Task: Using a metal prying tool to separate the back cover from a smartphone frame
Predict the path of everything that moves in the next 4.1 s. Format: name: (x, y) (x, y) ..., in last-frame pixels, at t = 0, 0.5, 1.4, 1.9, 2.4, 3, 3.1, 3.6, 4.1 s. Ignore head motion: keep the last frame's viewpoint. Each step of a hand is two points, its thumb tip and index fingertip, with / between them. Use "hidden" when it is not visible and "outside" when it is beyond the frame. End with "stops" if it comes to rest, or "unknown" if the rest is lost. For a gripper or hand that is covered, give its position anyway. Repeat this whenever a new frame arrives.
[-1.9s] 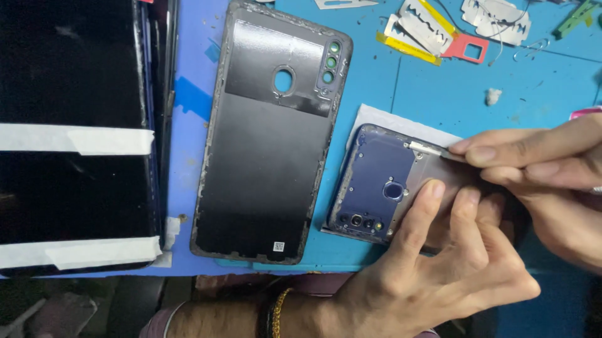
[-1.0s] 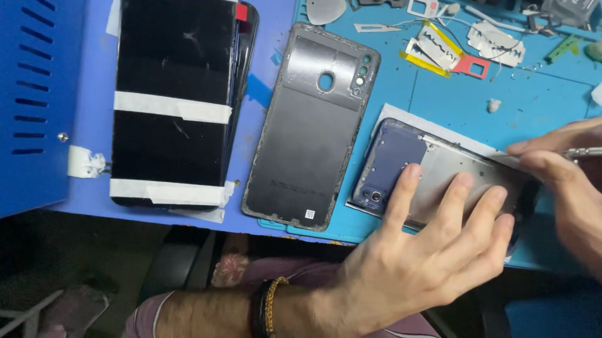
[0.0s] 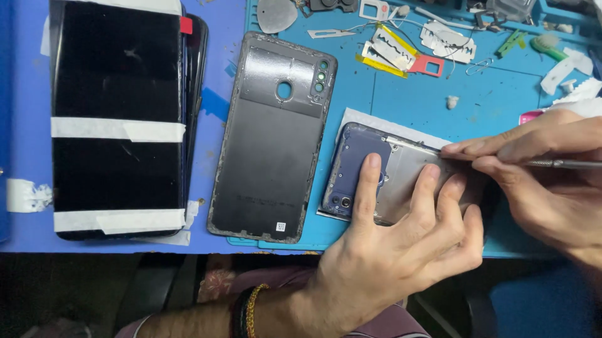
metal scalpel-like prying tool: (527, 162) (515, 161) (512, 164) (499, 159) (495, 157) (496, 163) (507, 165) (508, 165) (498, 167)
left hand: (450, 216)/(469, 211) (460, 203)/(449, 205) (454, 180)/(444, 203) (455, 178)/(443, 202) (452, 180)/(443, 198) (454, 183)/(441, 196) (453, 183)/(441, 197) (455, 189)/(446, 197) (458, 196)/(443, 198)
right hand: (476, 148)/(472, 164) (483, 160)/(458, 157) (484, 160)/(464, 165) (471, 160)/(449, 161) (471, 158)/(452, 158) (481, 162)/(466, 163) (489, 161)/(476, 167) (488, 159)/(478, 161) (481, 165)/(461, 161)

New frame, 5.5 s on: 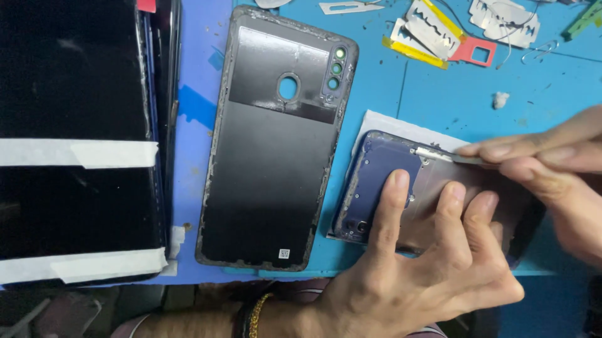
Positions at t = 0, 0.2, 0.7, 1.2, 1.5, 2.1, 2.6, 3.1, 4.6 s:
left hand: (491, 215)/(478, 226) (494, 214)/(482, 228) (495, 212)/(481, 227) (488, 209)/(477, 227) (489, 203)/(479, 228) (482, 208)/(479, 236) (481, 205)/(475, 237) (486, 204)/(477, 237) (486, 208)/(475, 232)
right hand: (502, 163)/(481, 158) (517, 166)/(502, 166) (513, 165)/(490, 161) (506, 166)/(483, 165) (504, 162)/(487, 165) (495, 157)/(474, 154) (496, 156)/(488, 163) (502, 157)/(499, 162) (493, 160)/(471, 157)

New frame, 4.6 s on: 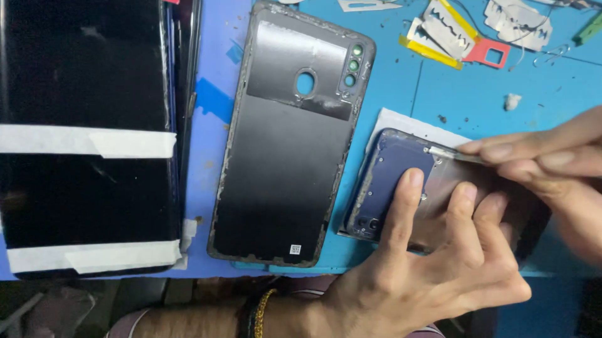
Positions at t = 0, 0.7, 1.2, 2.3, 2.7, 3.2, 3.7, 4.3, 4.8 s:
metal scalpel-like prying tool: (535, 170) (522, 164) (518, 161) (551, 194) (555, 193) (522, 181) (524, 180) (507, 176) (528, 172)
left hand: (496, 208)/(486, 231) (494, 208)/(488, 234) (501, 218)/(488, 229) (512, 231)/(497, 227) (510, 222)/(498, 229) (508, 230)/(492, 228) (499, 220)/(488, 227) (494, 227)/(481, 222) (488, 219)/(482, 224)
right hand: (501, 162)/(478, 158) (494, 161)/(468, 156) (493, 160)/(474, 155) (527, 186)/(511, 185) (546, 187)/(526, 191) (500, 173)/(480, 167) (497, 173)/(480, 166) (515, 179)/(489, 157) (510, 162)/(503, 169)

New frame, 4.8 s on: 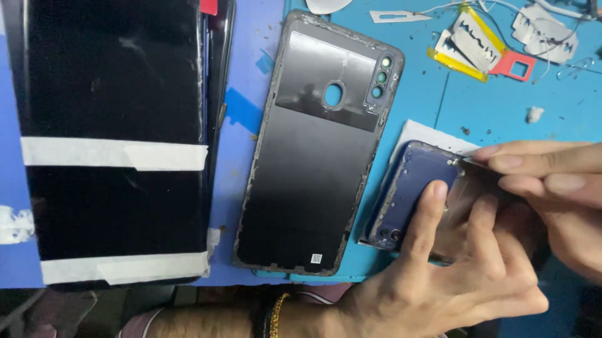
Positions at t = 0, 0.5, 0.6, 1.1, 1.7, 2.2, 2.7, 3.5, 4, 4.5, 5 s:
metal scalpel-like prying tool: (541, 186) (543, 187) (528, 178) (528, 180) (511, 173) (508, 176) (586, 177) (557, 159) (533, 165) (534, 163) (532, 170)
left hand: (508, 239)/(503, 244) (514, 240)/(502, 242) (515, 248)/(501, 245) (511, 245)/(496, 245) (510, 248)/(497, 243) (507, 244)/(499, 246) (524, 239)/(512, 242) (519, 243)/(512, 237) (505, 210)/(491, 229) (494, 212)/(489, 229) (491, 206)/(488, 225)
right hand: (523, 175)/(516, 182) (520, 177)/(496, 171) (499, 161)/(484, 160) (492, 165)/(468, 160) (491, 165)/(466, 161) (496, 164)/(464, 161) (581, 159)/(552, 168) (537, 145)/(540, 152) (517, 166)/(478, 158) (520, 159)/(492, 163) (509, 164)/(488, 165)

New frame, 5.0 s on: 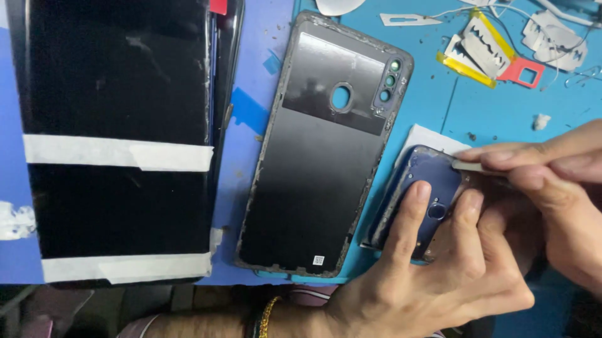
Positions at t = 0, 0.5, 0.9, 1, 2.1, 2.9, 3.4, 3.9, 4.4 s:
metal scalpel-like prying tool: (535, 177) (539, 177) (521, 175) (536, 180) (536, 180) (538, 181) (535, 178) (535, 181) (593, 203)
left hand: (494, 213)/(491, 231) (497, 216)/(491, 234) (488, 216)/(489, 232) (494, 218)/(487, 234) (499, 234)/(490, 233) (492, 226)/(489, 234) (495, 238)/(486, 236) (495, 225)/(486, 235) (500, 214)/(493, 242)
right hand: (513, 169)/(491, 170) (521, 179)/(490, 171) (508, 172)/(481, 171) (521, 174)/(499, 177) (515, 178)/(490, 174) (512, 170)/(486, 169) (517, 168)/(500, 172) (518, 172)/(503, 178) outside/(575, 170)

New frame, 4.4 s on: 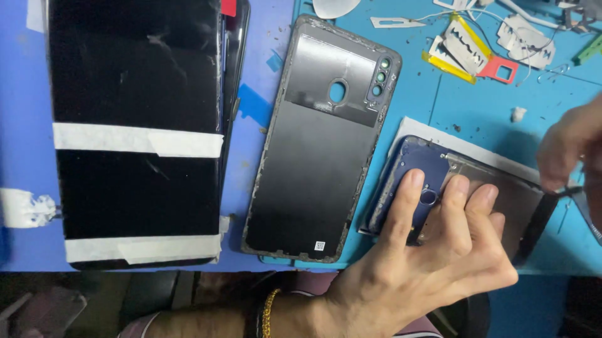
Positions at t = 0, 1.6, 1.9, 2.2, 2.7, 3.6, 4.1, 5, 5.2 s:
metal scalpel-like prying tool: (576, 191) hidden (557, 159) (517, 167) (522, 158) (507, 156) (517, 164) (506, 148) (506, 148)
left hand: (491, 201)/(485, 223) (514, 223)/(500, 214) (510, 219)/(492, 215) (485, 208)/(485, 214) (493, 202)/(484, 206) (480, 214)/(479, 216) (487, 224)/(485, 221) (485, 211)/(480, 220) (484, 215)/(481, 217)

